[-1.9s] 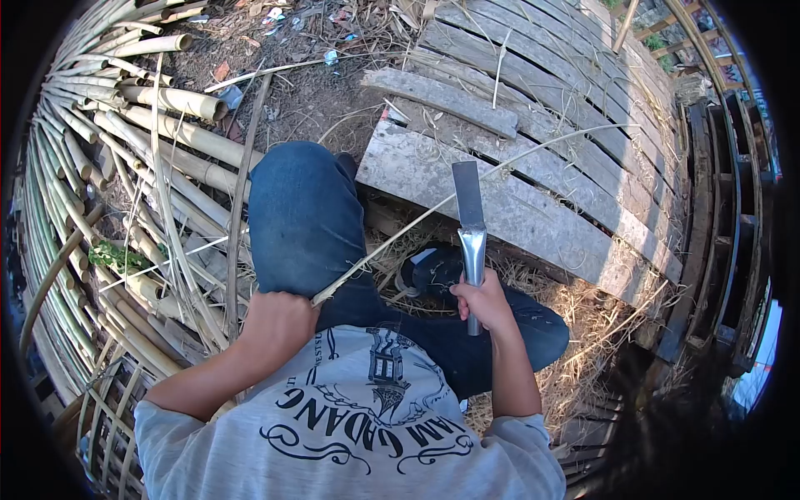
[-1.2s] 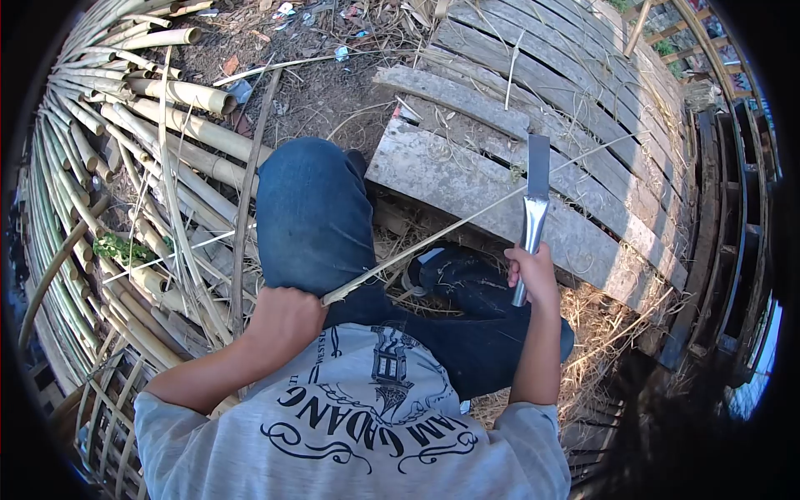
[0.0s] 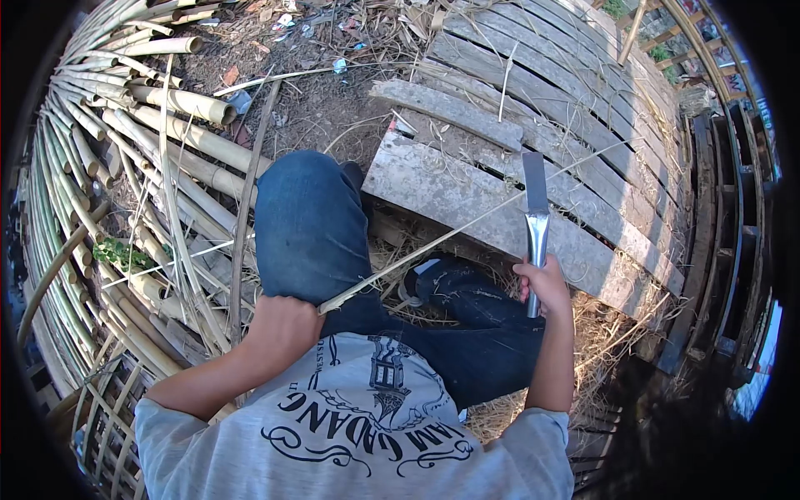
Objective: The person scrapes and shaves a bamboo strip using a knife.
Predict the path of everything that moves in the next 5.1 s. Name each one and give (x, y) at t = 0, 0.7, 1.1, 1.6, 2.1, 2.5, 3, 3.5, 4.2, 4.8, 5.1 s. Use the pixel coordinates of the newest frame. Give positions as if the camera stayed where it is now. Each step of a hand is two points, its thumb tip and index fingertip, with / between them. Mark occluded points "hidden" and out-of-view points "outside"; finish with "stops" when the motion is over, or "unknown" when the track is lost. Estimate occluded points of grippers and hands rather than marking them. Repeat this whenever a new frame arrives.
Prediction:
knife with metal handle: (538, 225) (503, 236) (514, 230) (489, 246) (474, 252) (498, 243) (474, 254) (452, 259) (450, 251) (440, 265) (442, 263)
long thin bamboo strip: (475, 221) (465, 210) (469, 225) (466, 220) (466, 212) (466, 223) (465, 216) (465, 213) (462, 203) (454, 212) (454, 219)
right hand: (516, 269)/(523, 268) (487, 284)/(495, 281) (493, 279)/(504, 275) (470, 298)/(480, 294) (454, 301)/(464, 295) (463, 287)/(474, 283) (461, 303)/(467, 298) (440, 305)/(450, 299) (433, 300)/(439, 295) (426, 310)/(434, 307) (427, 306)/(438, 301)

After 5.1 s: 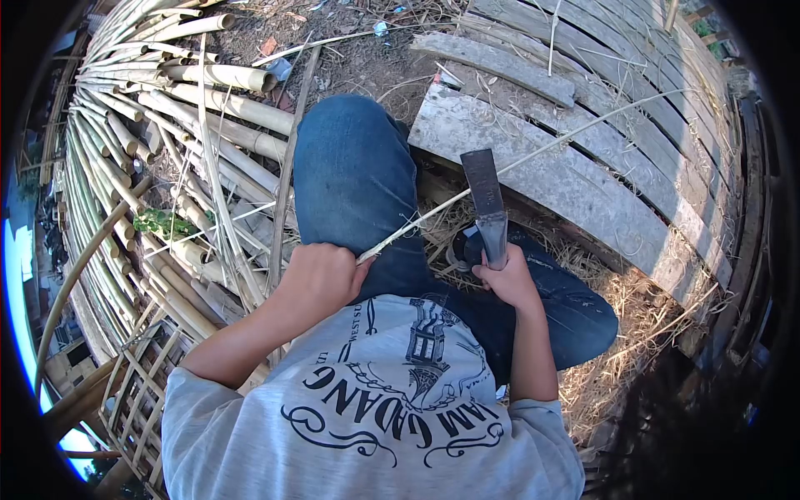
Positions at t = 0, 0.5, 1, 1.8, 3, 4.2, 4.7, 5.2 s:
knife with metal handle: (491, 221) (489, 225) (488, 226) (496, 221) (466, 233) (466, 239) (459, 234) (455, 233)
right hand: (474, 268)/(485, 263) (472, 267)/(483, 264) (475, 266)/(485, 262) (470, 263)/(481, 261) (461, 275)/(470, 270) (455, 298)/(465, 285) (455, 290)/(465, 282) (453, 282)/(458, 274)

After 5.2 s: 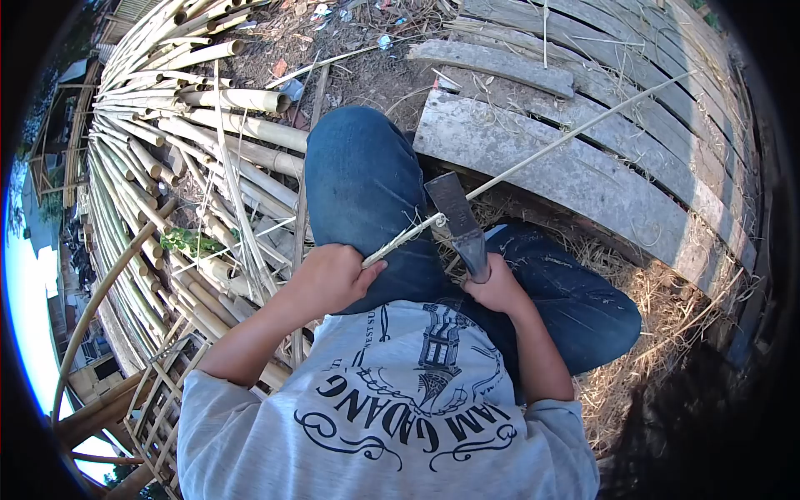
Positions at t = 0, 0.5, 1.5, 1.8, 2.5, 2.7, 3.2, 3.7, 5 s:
knife with metal handle: (465, 235) (510, 212) (455, 251) (462, 237) (468, 236) (464, 239) (518, 222) (469, 242) (452, 247)
long thin bamboo strip: (515, 169) (520, 168) (517, 178) (516, 177) (515, 180) (519, 179) (515, 187) (514, 188) (507, 192)
right hand: (465, 284)/(470, 277) (472, 265)/(481, 259) (461, 305)/(466, 295) (462, 288)/(469, 280) (462, 286)/(472, 279) (463, 280)/(470, 275) (472, 277)/(481, 270) (462, 307)/(467, 295) (452, 288)/(462, 280)

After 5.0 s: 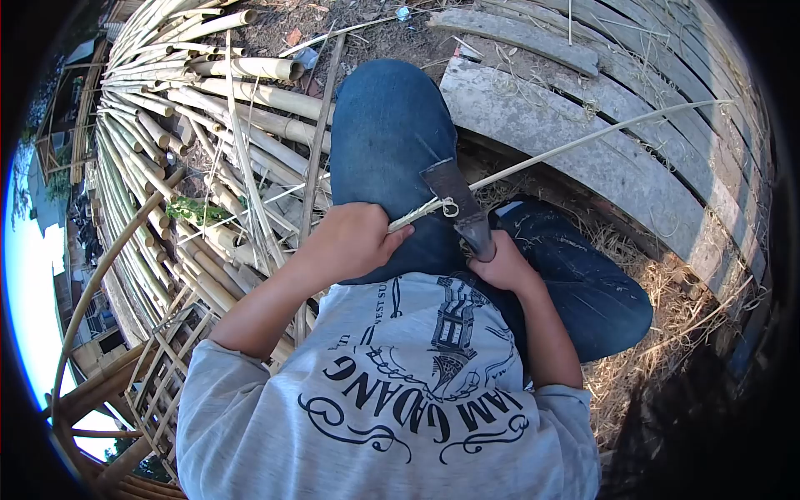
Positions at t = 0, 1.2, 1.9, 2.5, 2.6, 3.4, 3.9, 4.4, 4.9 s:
knife with metal handle: (468, 217) (522, 204) (555, 213) (580, 204) (538, 209) (556, 208) (538, 211) (530, 205) (527, 207)
long thin bamboo strip: (530, 161) (568, 160) (525, 184) (598, 144) (596, 140) (587, 149) (574, 136) stops
left hand: (411, 232)/(373, 246) (421, 240)/(418, 242) (310, 238)/(297, 267) (455, 190)/(435, 195) (454, 189)/(433, 192) (446, 194)/(424, 200) (436, 193)/(417, 200) stops
right hand: (466, 261)/(477, 253) (486, 264)/(499, 255) (508, 266)/(513, 263) (554, 244)/(538, 251) (524, 250)/(516, 258) (557, 244)/(523, 264) (528, 244)/(512, 270) (522, 241)/(508, 267) (508, 242)/(501, 269)

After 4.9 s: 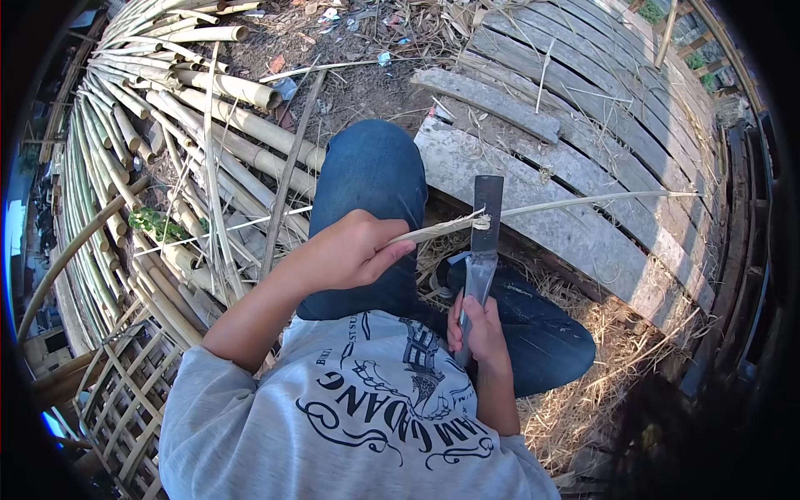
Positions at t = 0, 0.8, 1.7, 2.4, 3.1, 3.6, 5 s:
knife with metal handle: (481, 261) (489, 265) (472, 263) (501, 246) (539, 231) (544, 224) (461, 258)
left hand: (411, 249)/(391, 254) (415, 249)/(393, 252) (417, 250)/(394, 253) (419, 245)/(397, 248) (433, 400)/(434, 388) (464, 463)/(481, 462) (416, 271)/(386, 286)
right hand: (464, 291)/(456, 313) (499, 298)/(470, 329) (458, 295)/(449, 323) (506, 273)/(478, 284) (519, 210)/(516, 211) (528, 198)/(516, 200) (441, 322)/(450, 311)

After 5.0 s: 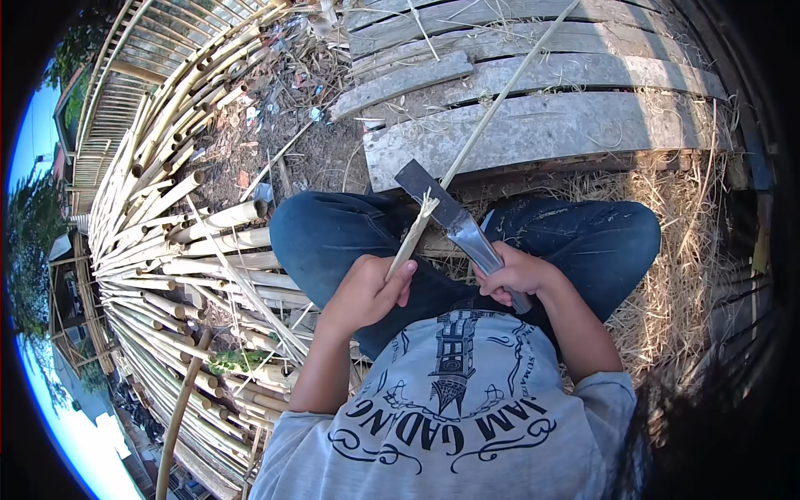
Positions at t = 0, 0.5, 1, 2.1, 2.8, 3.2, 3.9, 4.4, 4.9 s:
knife with metal handle: (459, 225) (458, 228) (487, 217) (465, 232) (442, 236) (566, 170) (447, 223) (469, 217) (597, 146)
long thin bamboo strip: (476, 134) (469, 146) (463, 151) (447, 154) (457, 163) (450, 158) (451, 161) (451, 166) (441, 163)
left hand: (413, 263)/(402, 292) (414, 260)/(402, 289) (405, 260)/(398, 290) (404, 255)/(396, 283) (414, 261)/(402, 284) (403, 264)/(395, 292) (414, 252)/(404, 280) (421, 258)/(409, 274) (401, 257)/(395, 282)
right hand: (479, 290)/(482, 276) (468, 278)/(474, 254) (491, 271)/(493, 259) (467, 292)/(468, 279) (475, 257)/(471, 232) (569, 201)/(577, 193) (477, 244)/(480, 226) (498, 237)/(498, 219) (597, 181)/(603, 170)

